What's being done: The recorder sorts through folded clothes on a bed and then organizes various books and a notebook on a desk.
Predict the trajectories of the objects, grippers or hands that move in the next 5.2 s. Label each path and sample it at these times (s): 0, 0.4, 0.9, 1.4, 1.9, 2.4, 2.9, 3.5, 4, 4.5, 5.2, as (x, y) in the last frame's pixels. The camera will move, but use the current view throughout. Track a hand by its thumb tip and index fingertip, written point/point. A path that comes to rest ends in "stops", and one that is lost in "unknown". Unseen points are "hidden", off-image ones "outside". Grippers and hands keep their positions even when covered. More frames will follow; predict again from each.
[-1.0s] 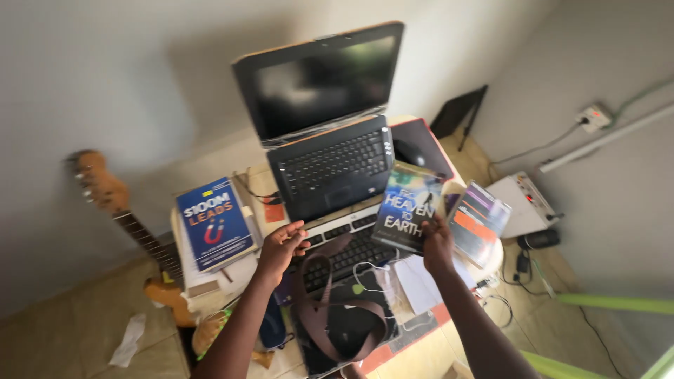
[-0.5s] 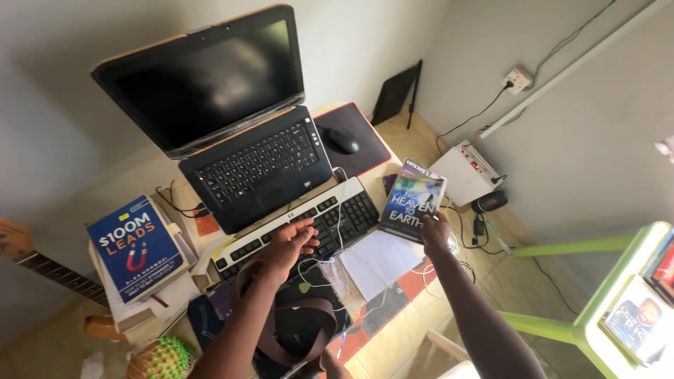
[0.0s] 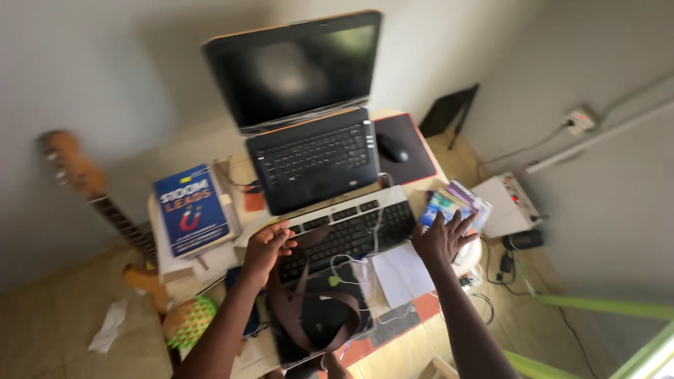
blue $100M Leads book: (193, 211) (193, 211) (203, 215) (196, 223) (261, 211) (399, 214) (443, 235) stops
lavender notebook with cream strap: hidden hidden hidden hidden (196, 225) (196, 225) (196, 225) (196, 225) (201, 228) (193, 228) (333, 213)
left hand: (286, 232)/(288, 224) (200, 244)/(196, 238) (208, 251)/(207, 244) (187, 256)/(200, 245) (250, 246)/(257, 235) (355, 237)/(360, 222) (421, 252)/(411, 239) (225, 236)/(227, 228) (200, 257)/(190, 251) (196, 254)/(197, 243) (209, 245)/(214, 237)
right hand: (420, 228)/(442, 213) (288, 208)/(290, 204) (235, 237)/(243, 222) (233, 225)/(240, 219) (289, 218)/(284, 209) (416, 229)/(413, 218) (459, 246)/(454, 240) (388, 213)/(391, 205) (229, 243)/(242, 225) (224, 233)/(235, 222) (356, 211)/(358, 212)

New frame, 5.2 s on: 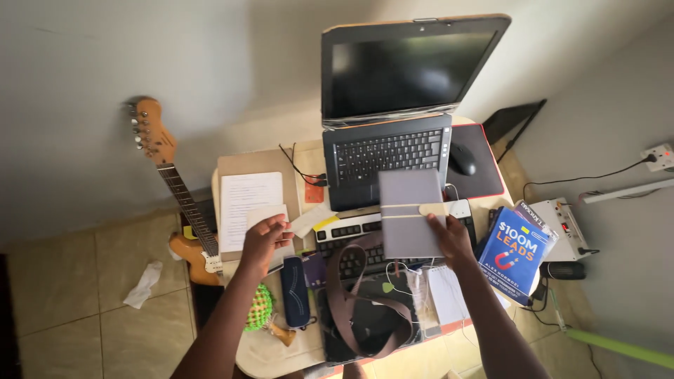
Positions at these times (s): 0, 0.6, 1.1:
lavender notebook with cream strap: (412, 214) (412, 228) (427, 239)
left hand: (282, 223)/(284, 216) (307, 234)/(307, 228) (249, 243)/(230, 232)
right hand: (431, 215)/(428, 217) (430, 235)/(435, 236) (325, 230)/(327, 221)

